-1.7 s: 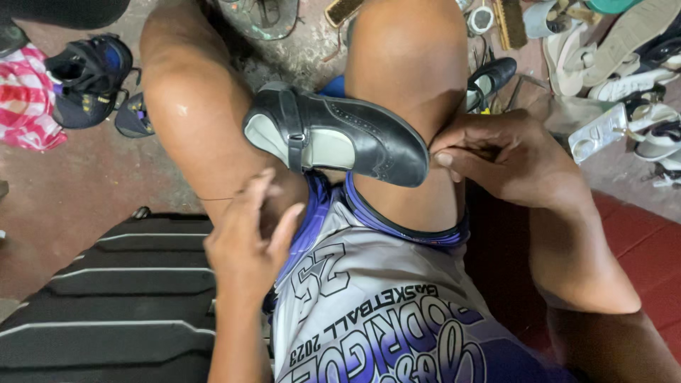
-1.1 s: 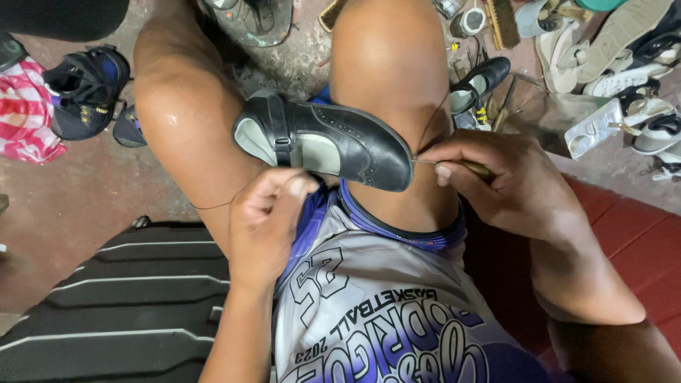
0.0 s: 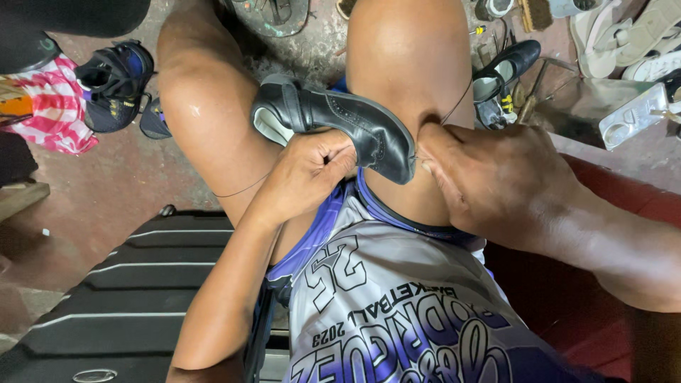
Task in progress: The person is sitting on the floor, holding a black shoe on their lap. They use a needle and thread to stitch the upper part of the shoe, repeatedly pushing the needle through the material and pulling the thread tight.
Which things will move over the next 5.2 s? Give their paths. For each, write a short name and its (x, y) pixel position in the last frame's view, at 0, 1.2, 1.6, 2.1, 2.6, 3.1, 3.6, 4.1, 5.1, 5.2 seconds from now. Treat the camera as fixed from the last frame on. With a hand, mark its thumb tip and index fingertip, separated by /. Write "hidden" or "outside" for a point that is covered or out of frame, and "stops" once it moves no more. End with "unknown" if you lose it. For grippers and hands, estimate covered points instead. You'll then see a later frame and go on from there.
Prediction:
black leather strap shoe: (336, 124) (335, 127) (336, 126) (338, 122) (331, 115) (339, 116) (342, 119) (353, 123) (337, 114) (335, 115)
stitching awl with brass-colored handle: (419, 156) (426, 162) (454, 163) (452, 166) (413, 165) (424, 158) (507, 140) (489, 166) (437, 204) (453, 201)
thin black thread: (245, 188) (222, 196) (284, 188) (242, 181) (217, 184) (224, 181) (437, 152) (429, 169) (390, 198) (411, 203)
left hand: (355, 153)/(344, 164) (335, 198)/(329, 166) (245, 205)/(241, 202) (340, 152)/(338, 148) (346, 157)/(324, 171) (340, 156)/(322, 162) (338, 159)/(343, 156) (443, 198)/(427, 169) (377, 161)/(381, 140) (381, 169)/(390, 141)
right hand: (433, 157)/(428, 142) (432, 165)/(439, 163) (436, 167)/(439, 159) (437, 162)/(433, 165) (420, 163)/(431, 161) (439, 160)/(439, 154) (464, 154)/(523, 155) (441, 174)/(500, 175) (405, 214)/(417, 209) (419, 217)/(428, 213)

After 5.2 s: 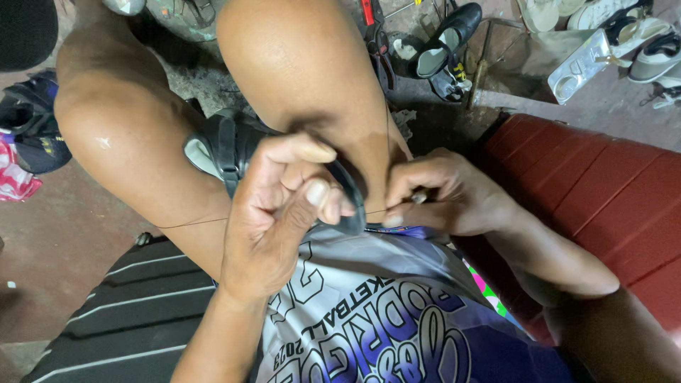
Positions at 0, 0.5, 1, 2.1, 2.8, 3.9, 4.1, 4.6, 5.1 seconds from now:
black leather strap shoe: (238, 157) (262, 174) (256, 175) (278, 163) (275, 158) (274, 151) (273, 149) (277, 141) (264, 155)
stitching awl with brass-colored handle: (418, 197) (410, 198) hidden (393, 182) (388, 163) (366, 171) (366, 167) (369, 157) (376, 187)
thin black thread: (370, 212) (387, 230) (377, 224) (245, 209) (169, 212) (168, 205) (173, 204) (173, 200) (177, 200)
left hand: (326, 187)/(329, 156) (398, 245)/(367, 139) (397, 248)/(349, 135) (225, 218)/(201, 198) (72, 236)/(80, 255) (256, 190)/(242, 227) (261, 196)/(252, 194) (283, 174)/(252, 200) (313, 184)/(269, 209)
right hand: (386, 220)/(395, 213) (380, 213)/(385, 204) (554, 47)/(537, 62) (351, 199)/(353, 144) (352, 193)/(349, 132) (320, 220)/(322, 131) (319, 209)/(318, 135) (326, 189)/(326, 142) (356, 151)/(364, 172)

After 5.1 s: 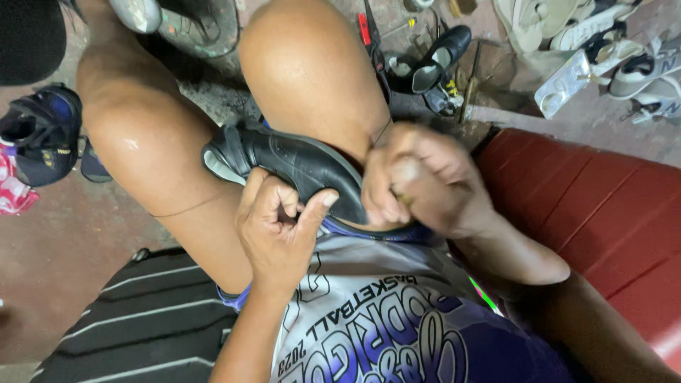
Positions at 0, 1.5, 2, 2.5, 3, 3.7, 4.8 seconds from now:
black leather strap shoe: (287, 165) (278, 166) (268, 150) (264, 143) (281, 152) (290, 161) (290, 161)
stitching awl with brass-colored handle: (402, 196) (362, 219) (363, 192) (358, 178) (403, 189) (423, 161) (424, 160)
thin black thread: (186, 210) (186, 210) (186, 210) (186, 210) (201, 214) (194, 219) (226, 211)
left hand: (333, 193)/(290, 216) (327, 226)/(319, 200) (340, 208)/(329, 188) (345, 194)/(334, 179) (296, 193)/(290, 185) (269, 225)/(235, 207) (306, 221)/(288, 212)
right hand: (386, 163)/(390, 182) (392, 223)/(363, 208) (401, 200)/(367, 182) (387, 194)/(364, 171) (380, 187)/(374, 182) (393, 175)/(390, 169) (408, 175)/(396, 172)

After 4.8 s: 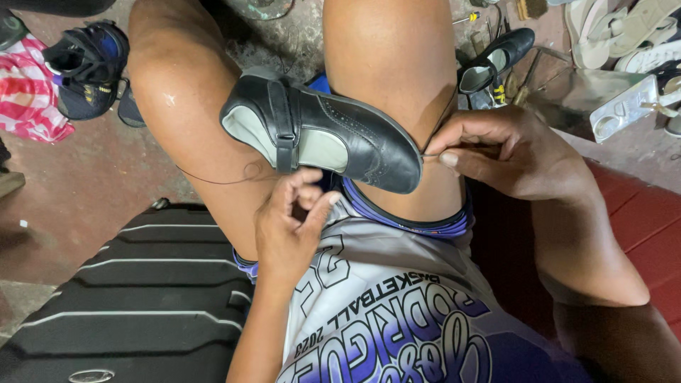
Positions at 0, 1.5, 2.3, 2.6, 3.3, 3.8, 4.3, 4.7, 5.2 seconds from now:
black leather strap shoe: (322, 132) (323, 118) (316, 128) (323, 129) (311, 132) (316, 134) (303, 145) (303, 143) (309, 136)
stitching awl with brass-colored handle: (464, 149) (420, 155) (428, 165) (495, 150) (465, 192) (427, 212) (453, 206) (629, 46) (519, 128)
thin black thread: (247, 174) (229, 158) (223, 155) (439, 163) (420, 200) (389, 212) (404, 231) (409, 226) (411, 219)
left hand: (328, 196)/(311, 184) (353, 153)/(343, 175) (333, 153)/(322, 159) (339, 168)/(342, 158) (403, 210)/(403, 192) (371, 198)/(367, 175) (415, 247)/(415, 160) (430, 253)/(409, 145) (424, 238)/(400, 128)
right hand: (443, 162)/(431, 157) (432, 160)/(431, 158) (421, 173)/(459, 165) (449, 168)/(514, 162) (428, 211)/(486, 196) (397, 238)/(407, 206) (415, 224)/(418, 217) (574, 66)/(573, 57) (449, 220)/(432, 194)

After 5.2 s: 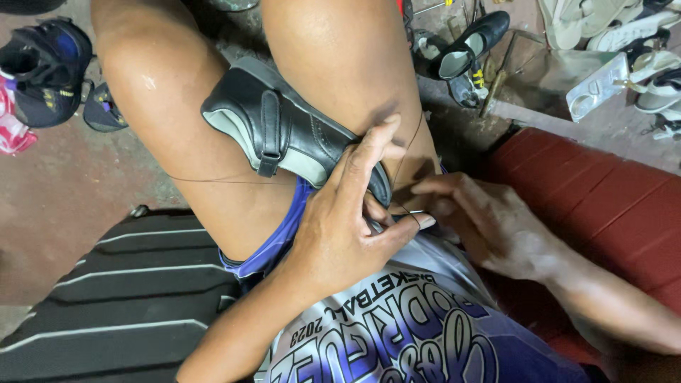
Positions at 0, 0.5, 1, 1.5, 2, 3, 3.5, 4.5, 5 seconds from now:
black leather strap shoe: (292, 131) (298, 125) (305, 125) (293, 133) (303, 136) (296, 126) stops
stitching awl with brass-colored handle: (505, 110) (412, 191) (423, 162) (412, 170) (418, 178) (387, 183) (401, 168) (391, 186) (386, 195)
thin black thread: (404, 210) (207, 181) (279, 184) (189, 195) (201, 194) (205, 174) (217, 166) (229, 158) (229, 158)
left hand: (418, 227)/(386, 116) (315, 192)/(322, 175) (217, 201)/(204, 240) (234, 205)/(244, 192) (312, 168)/(306, 159) (307, 162)/(284, 182) (300, 175)/(303, 162) (357, 194)/(352, 172) (354, 206)/(351, 181)
right hand: (441, 208)/(423, 183) (369, 212)/(389, 148) (381, 190)/(387, 127) (373, 198)/(375, 134) (378, 203)/(384, 139) (361, 230)/(383, 132) (355, 195)/(365, 133) (430, 172)/(415, 150) (410, 204)/(393, 183)

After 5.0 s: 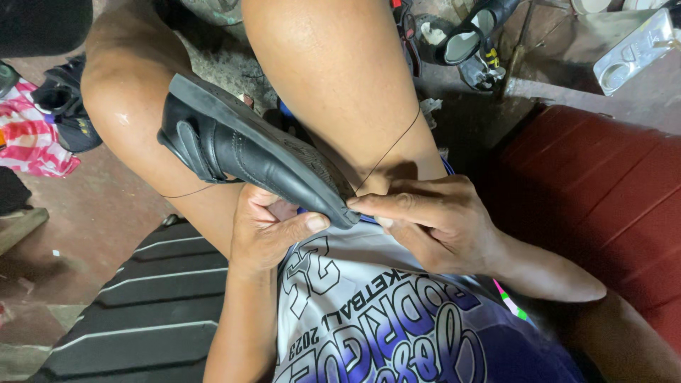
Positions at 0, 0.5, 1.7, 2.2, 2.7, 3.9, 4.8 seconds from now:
stitching awl with brass-colored handle: (356, 211) (352, 192) (400, 180) (410, 174) (411, 165) (389, 173) (387, 189)
thin black thread: (191, 193) (191, 193) (181, 205) (216, 216) (236, 228) (184, 220) (174, 222)
left hand: (325, 224)/(322, 198) (335, 209)/(325, 187) (260, 206)/(264, 198) (220, 227)/(180, 217) (188, 253)/(192, 255) (319, 196)/(274, 218) (288, 180)/(290, 187)
right hand: (383, 217)/(360, 200) (394, 202)/(361, 181) (380, 179)/(369, 173) (383, 183)/(375, 178) (397, 180)/(379, 172) (360, 192)/(364, 182) (388, 192)/(380, 187)

